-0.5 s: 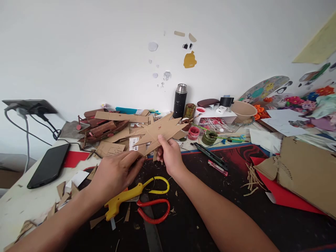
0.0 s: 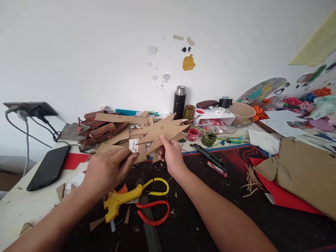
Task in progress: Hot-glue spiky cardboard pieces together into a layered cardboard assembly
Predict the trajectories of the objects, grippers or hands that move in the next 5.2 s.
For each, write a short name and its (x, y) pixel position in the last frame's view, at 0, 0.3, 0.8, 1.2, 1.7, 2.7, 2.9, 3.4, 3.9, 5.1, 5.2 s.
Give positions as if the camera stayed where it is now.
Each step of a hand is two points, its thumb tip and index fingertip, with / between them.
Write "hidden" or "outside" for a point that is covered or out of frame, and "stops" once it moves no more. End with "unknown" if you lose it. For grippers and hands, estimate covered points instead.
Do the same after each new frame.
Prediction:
spiky cardboard assembly: (160, 132) (159, 132) (158, 133) (158, 132) (158, 132) (159, 133) (156, 134) (147, 143) (144, 146) (158, 135) (160, 136)
left hand: (132, 152)/(128, 161) (130, 148)/(126, 150) (133, 148)/(130, 153) (132, 146)/(132, 149) (135, 147)/(133, 151) (118, 136)/(117, 148) (119, 137)/(121, 129) (128, 151)/(136, 146) (132, 159)/(147, 150) (128, 142)/(135, 134) (128, 144)/(134, 130)
right hand: (158, 133)/(162, 147) (156, 134)/(160, 149) (156, 133)/(159, 149) (156, 133)/(161, 148) (155, 134)/(159, 151) (156, 134)/(160, 150) (153, 136)/(159, 151) (148, 140)/(157, 155) (147, 140)/(151, 158) (158, 130)/(163, 147) (159, 129)/(164, 146)

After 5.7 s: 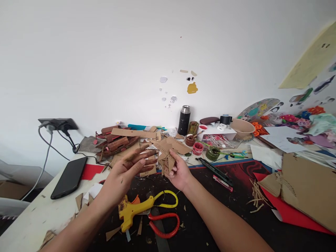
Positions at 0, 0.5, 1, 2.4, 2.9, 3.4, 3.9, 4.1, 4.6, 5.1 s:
spiky cardboard assembly: (169, 153) (165, 153) (161, 154) (158, 155) (150, 158) (153, 161) (153, 161) stops
left hand: (148, 157)/(150, 146) (146, 157)/(145, 152) (141, 157)/(142, 159) (146, 158)/(145, 155) (140, 155)/(137, 158) (154, 166)/(152, 166) (147, 164)/(147, 168) (145, 160)/(143, 164) (156, 163)/(152, 170) (150, 161)/(142, 171)
right hand: (166, 147)/(173, 161) (165, 149)/(170, 162) (164, 152)/(167, 161) (158, 155)/(162, 170) (161, 152)/(161, 165) (160, 155)/(157, 171) (154, 159)/(151, 172) (158, 155)/(149, 167) (154, 158)/(154, 175) (152, 162)/(149, 175)

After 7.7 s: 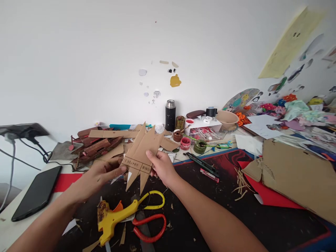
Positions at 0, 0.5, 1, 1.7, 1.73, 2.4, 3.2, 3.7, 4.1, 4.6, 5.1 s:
spiky cardboard assembly: (142, 154) (128, 165) (123, 158) (123, 153) (122, 154) (120, 156) (106, 151) (107, 154) (105, 152) (105, 146) (103, 152)
yellow hot glue gun: (111, 219) (111, 219) (111, 219) (111, 219) (111, 219) (111, 219) (111, 219) (112, 220) (112, 213) (131, 166) (140, 161)
left hand: (130, 167)/(129, 168) (128, 167)/(132, 156) (113, 161)/(122, 157) (113, 159)/(124, 153) (114, 159)/(123, 153) (116, 159)/(122, 154) (111, 153)/(115, 151) (113, 155)/(118, 152) (109, 152)/(116, 149) (103, 149)/(111, 146) (115, 162)/(127, 156)
right hand: (143, 149)/(149, 161) (131, 165)/(138, 173) (133, 161)/(134, 162) (130, 165)/(132, 172) (130, 165)/(133, 172) (132, 162)/(134, 169) (117, 190)/(120, 186) (113, 238)/(117, 211) (111, 227)/(113, 209) (135, 165)/(139, 174) (142, 162)/(135, 178)

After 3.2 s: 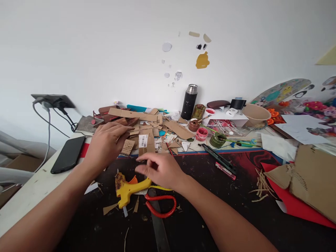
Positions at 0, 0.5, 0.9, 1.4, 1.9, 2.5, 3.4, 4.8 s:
spiky cardboard assembly: (124, 129) (125, 131) (123, 129) (123, 124) (121, 130) (131, 132) (131, 134) (134, 136)
yellow hot glue gun: (128, 190) (126, 190) (127, 185) (148, 147) (158, 144) (173, 132) (174, 143) (173, 145)
left hand: (129, 131)/(132, 130) (130, 133)/(135, 132) (127, 130)/(133, 129) (122, 127)/(128, 124) (132, 141)/(142, 137) (128, 137)/(133, 132) (131, 140)/(135, 133) (131, 142)/(138, 137)
right hand: (134, 166)/(136, 163) (127, 205)/(130, 184) (125, 196)/(127, 182) (153, 146)/(154, 156) (160, 144)/(150, 158) (169, 129)/(163, 144) (168, 143)/(175, 164) (164, 145)/(172, 164)

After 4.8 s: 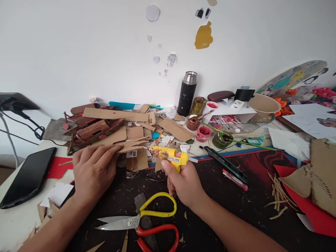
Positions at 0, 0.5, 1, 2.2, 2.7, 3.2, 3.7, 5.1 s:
spiky cardboard assembly: (118, 146) (117, 146) (117, 146) (116, 145) (117, 146) (117, 145) (117, 145) (38, 128)
yellow hot glue gun: (170, 156) (170, 156) (170, 156) (170, 155) (169, 155) (170, 155) (175, 154) (131, 243)
left hand: (116, 153)/(123, 146) (115, 151)/(121, 146) (116, 151)/(121, 147) (115, 151)/(120, 146) (116, 150)/(121, 146) (117, 152)/(123, 147) (116, 152)/(123, 146) (25, 135)/(28, 108)
right hand: (158, 160)/(170, 182) (159, 158)/(170, 181) (160, 159)/(169, 181) (160, 158)/(169, 179) (159, 160)/(167, 177) (159, 159)/(168, 177) (163, 158)/(167, 176) (137, 211)/(139, 197)

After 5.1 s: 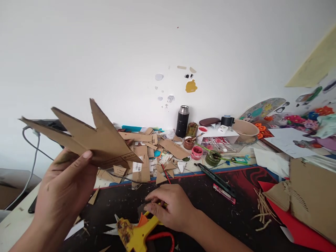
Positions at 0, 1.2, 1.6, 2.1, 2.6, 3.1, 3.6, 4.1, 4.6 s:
spiky cardboard assembly: (97, 143) (147, 178) (146, 180) (146, 181) (148, 181) (148, 180) (146, 180) stops
left hand: (91, 147)/(96, 133) (116, 156)/(120, 153) (112, 156)/(115, 157) (112, 155)/(114, 156) (100, 149)/(105, 152) (100, 144)/(107, 152) (110, 154)/(112, 159) (115, 152)/(114, 158) (111, 152)/(112, 160)
right hand: (142, 208)/(143, 203) (153, 190)/(150, 188) (152, 192)/(149, 189) (152, 192)/(150, 191) (152, 192)/(149, 192) (152, 193)/(150, 192) (152, 192)/(150, 193) (151, 192)/(150, 193) (151, 193)/(147, 191)

